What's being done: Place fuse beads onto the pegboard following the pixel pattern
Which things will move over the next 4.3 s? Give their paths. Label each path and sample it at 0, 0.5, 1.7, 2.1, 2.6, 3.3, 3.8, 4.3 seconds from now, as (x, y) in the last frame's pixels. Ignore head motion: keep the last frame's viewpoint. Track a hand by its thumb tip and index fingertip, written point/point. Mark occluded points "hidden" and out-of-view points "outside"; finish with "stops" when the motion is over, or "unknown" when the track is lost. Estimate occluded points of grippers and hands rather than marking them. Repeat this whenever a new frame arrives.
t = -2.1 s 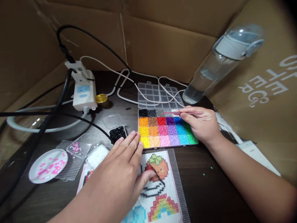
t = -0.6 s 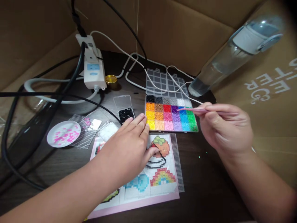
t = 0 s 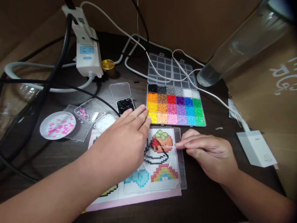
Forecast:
pink tweezers: (187, 147) (198, 137) (192, 91) (191, 91) (192, 91) (196, 97) (195, 96) (190, 99)
left hand: (139, 138)/(150, 119) (138, 136)/(149, 119) (141, 135)/(151, 119) (142, 134)/(152, 119) (142, 134)/(151, 120) (145, 135)/(151, 120) stops
right hand: (187, 148)/(185, 146) (193, 138)/(194, 136) (186, 89)/(184, 91) (186, 90)/(184, 91) (188, 89)/(185, 92) (190, 96)/(187, 98) (189, 95)/(185, 95) (184, 98)/(179, 97)

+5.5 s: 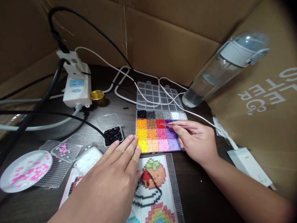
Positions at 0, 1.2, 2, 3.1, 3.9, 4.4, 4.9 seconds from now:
pink tweezers: (179, 126) (201, 157) (183, 183) (174, 185) (175, 187) (181, 184) (199, 133)
left hand: (138, 171)/(143, 150) (128, 174)/(143, 148) (139, 170)/(143, 148) (148, 174)/(143, 147) (146, 175)/(143, 147) (141, 171)/(143, 147) (127, 171)/(141, 147)
right hand: (173, 126)/(169, 125) (194, 156)/(189, 154) (177, 184)/(171, 186) (169, 186)/(161, 188) (171, 188)/(164, 191) (177, 183)/(173, 184) (191, 135)/(186, 129)

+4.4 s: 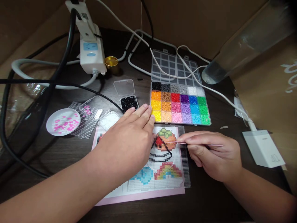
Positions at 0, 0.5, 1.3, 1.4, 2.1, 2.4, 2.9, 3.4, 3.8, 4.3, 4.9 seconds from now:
pink tweezers: (193, 144) (222, 99) (192, 99) (192, 99) (193, 99) (193, 99) (193, 99) (193, 99) (193, 99) (201, 102) (192, 151)
left hand: (153, 132)/(155, 115) (141, 131)/(153, 115) (149, 132)/(153, 116) (149, 132)/(153, 116) (149, 132)/(153, 116) (149, 132)/(153, 115) (150, 131)/(154, 115) (148, 131)/(153, 115) (147, 131)/(153, 116) (150, 130)/(154, 114) (147, 133)/(155, 116)
right hand: (187, 144)/(186, 142) (211, 100)/(206, 95) (186, 97)/(182, 97) (186, 98)/(182, 97) (188, 97)/(184, 97) (188, 97)/(184, 97) (188, 98)/(183, 98) (187, 99)/(184, 98) (186, 98)/(183, 98) (194, 100)/(190, 99) (181, 149)/(175, 147)

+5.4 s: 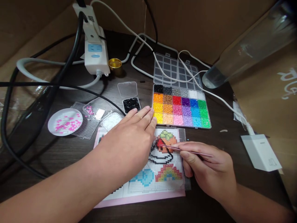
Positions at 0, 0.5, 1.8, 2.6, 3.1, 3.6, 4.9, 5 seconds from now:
pink tweezers: (188, 151) (187, 151) (185, 150) (186, 150) (185, 152) (198, 148) (239, 127) (236, 127)
right hand: (180, 151)/(174, 148) (180, 150)/(175, 148) (180, 151)/(174, 149) (180, 151)/(175, 149) (178, 152)/(170, 150) (193, 147)/(188, 144) (249, 123)/(244, 127) (246, 124)/(242, 127)

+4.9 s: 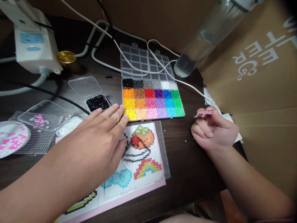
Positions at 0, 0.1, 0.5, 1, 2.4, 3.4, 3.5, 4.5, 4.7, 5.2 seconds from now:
pink tweezers: (203, 113) (201, 114) (206, 109) (225, 141) (199, 114) (186, 131) (186, 131) (209, 143) stops
right hand: (210, 109)/(207, 113) (208, 110)/(205, 113) (210, 107)/(205, 108) (221, 140)/(221, 138) (198, 114)/(194, 111) (183, 131)/(179, 132) (184, 130)/(180, 132) (210, 144)/(208, 143) (209, 143)/(206, 144) (208, 142)/(206, 142)

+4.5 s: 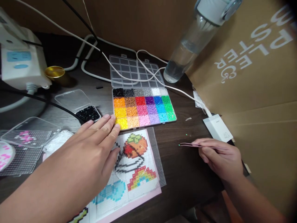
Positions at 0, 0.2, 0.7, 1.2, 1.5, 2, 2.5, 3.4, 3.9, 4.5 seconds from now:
pink tweezers: (202, 146) (201, 146) (202, 145) (210, 118) (213, 136) (210, 138) (211, 137) (193, 117) (186, 123) (193, 96)
left hand: (119, 150)/(120, 126) (118, 150)/(120, 126) (117, 150)/(120, 126) (115, 149)/(120, 127) (115, 149)/(120, 126) (115, 150)/(120, 127) (115, 150)/(121, 127) (111, 148)/(121, 127) (111, 148)/(121, 128) (106, 153)/(119, 129)
right hand: (203, 147)/(201, 146) (202, 146)/(199, 147) (201, 145)/(199, 145) (205, 119)/(203, 115) (211, 135)/(209, 132) (205, 137)/(203, 133) (207, 135)/(204, 133) (195, 115)/(192, 113) (186, 119)/(184, 120) (173, 99)/(172, 95)

